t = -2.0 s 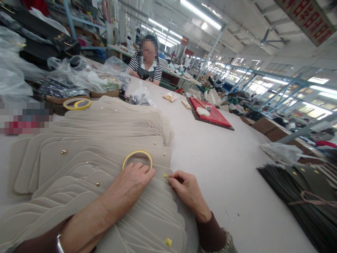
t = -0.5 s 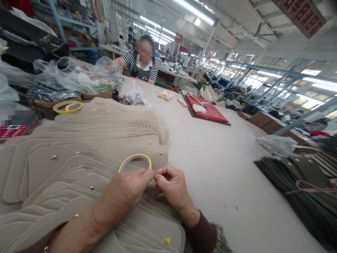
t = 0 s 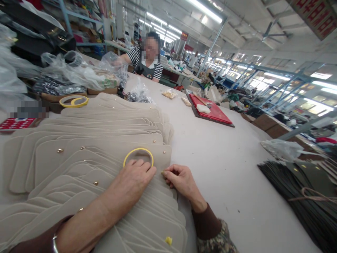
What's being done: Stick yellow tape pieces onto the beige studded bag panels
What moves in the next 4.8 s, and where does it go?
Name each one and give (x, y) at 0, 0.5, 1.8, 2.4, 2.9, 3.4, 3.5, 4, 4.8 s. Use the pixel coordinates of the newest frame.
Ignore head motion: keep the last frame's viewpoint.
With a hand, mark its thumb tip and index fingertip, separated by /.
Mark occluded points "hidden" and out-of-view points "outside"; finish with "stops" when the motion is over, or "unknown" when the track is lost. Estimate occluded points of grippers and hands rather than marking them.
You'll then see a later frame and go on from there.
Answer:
small yellow tape piece: hidden hidden hidden (166, 167) (163, 171) (162, 169) stops
left hand: (145, 175)/(148, 179) (144, 175)/(149, 179) (151, 177)/(157, 173) (145, 176)/(149, 181) (144, 176)/(147, 180) stops
right hand: (164, 173)/(164, 176) (164, 171)/(164, 168) (161, 177)/(155, 178) (165, 166)/(165, 169) (165, 172)/(164, 176) (164, 169)/(160, 174) (164, 168)/(162, 175) (164, 170)/(162, 175) (162, 170)/(159, 173)

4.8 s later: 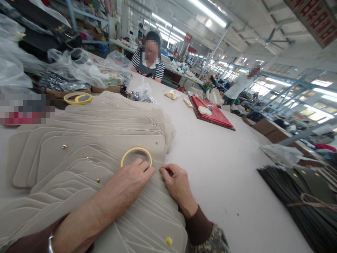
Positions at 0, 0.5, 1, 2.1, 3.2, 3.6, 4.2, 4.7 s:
small yellow tape piece: hidden hidden (156, 172) (155, 164) (156, 169) (158, 176) stops
small yellow tape piece: hidden hidden hidden hidden hidden hidden (153, 167) (161, 158)
left hand: (143, 176)/(148, 181) (154, 175)/(160, 161) (144, 173)/(149, 178) (145, 170)/(147, 173) (143, 168)/(144, 174) (149, 170)/(157, 158) (144, 169)/(147, 175) (141, 168)/(146, 171)
right hand: (163, 170)/(160, 173) (162, 174)/(158, 168) (160, 176)/(155, 178) (157, 164)/(155, 164) (159, 170)/(157, 174) (162, 165)/(159, 163) (157, 170)/(153, 173) (163, 158)/(161, 159)

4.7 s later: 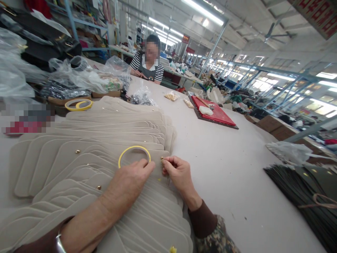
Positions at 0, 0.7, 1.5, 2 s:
right hand: (164, 161)/(163, 163) (164, 156)/(167, 153) (160, 158)/(157, 159) (156, 155)/(149, 151)

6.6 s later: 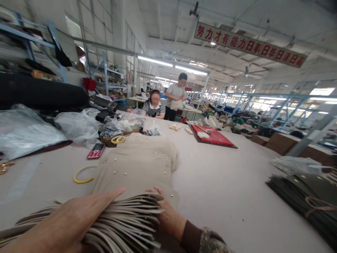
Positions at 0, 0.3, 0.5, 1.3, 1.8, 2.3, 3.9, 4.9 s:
stack of beige studded panels: (113, 218) (120, 209) (123, 198) (129, 192) (123, 202) (125, 192) (126, 177) (132, 188)
right hand: (141, 221)/(137, 212) (147, 186)/(144, 183) (149, 178)/(145, 173) (168, 163)/(164, 158) (158, 196)/(168, 176) (157, 192)/(165, 173) (160, 179)/(166, 166) unknown

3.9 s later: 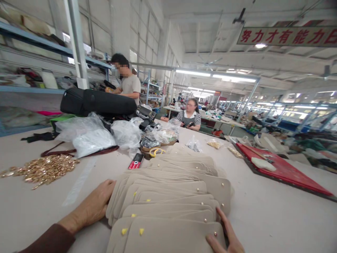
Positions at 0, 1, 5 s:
stack of beige studded panels: (166, 211) (176, 242) outside
left hand: (118, 198)/(126, 189) (130, 222)/(126, 202) unknown

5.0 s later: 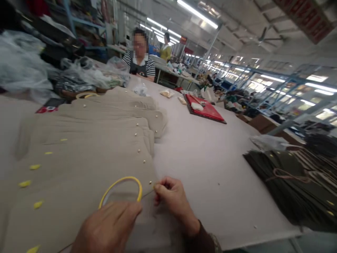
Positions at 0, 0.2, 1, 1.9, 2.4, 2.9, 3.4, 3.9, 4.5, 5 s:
yellow tape roll: hidden (117, 185) (118, 185) (112, 192) (115, 192) (125, 190) (126, 189) (128, 189) (114, 198) (117, 197)
small yellow tape piece: (154, 186) (153, 183) (153, 184) hidden hidden (151, 207) (151, 207) (151, 207) hidden hidden
small yellow tape piece: hidden hidden hidden hidden (134, 197) (148, 179) (147, 177) (144, 180) (143, 184) (142, 188)
right hand: (152, 184)/(155, 189) (154, 182)/(155, 187) (155, 184)/(155, 187) (135, 200)/(127, 196) (138, 198)/(135, 202) (148, 178)/(149, 182) (151, 178)/(151, 174) (148, 178)/(146, 183) (136, 208)/(128, 205) (141, 202)/(137, 209)

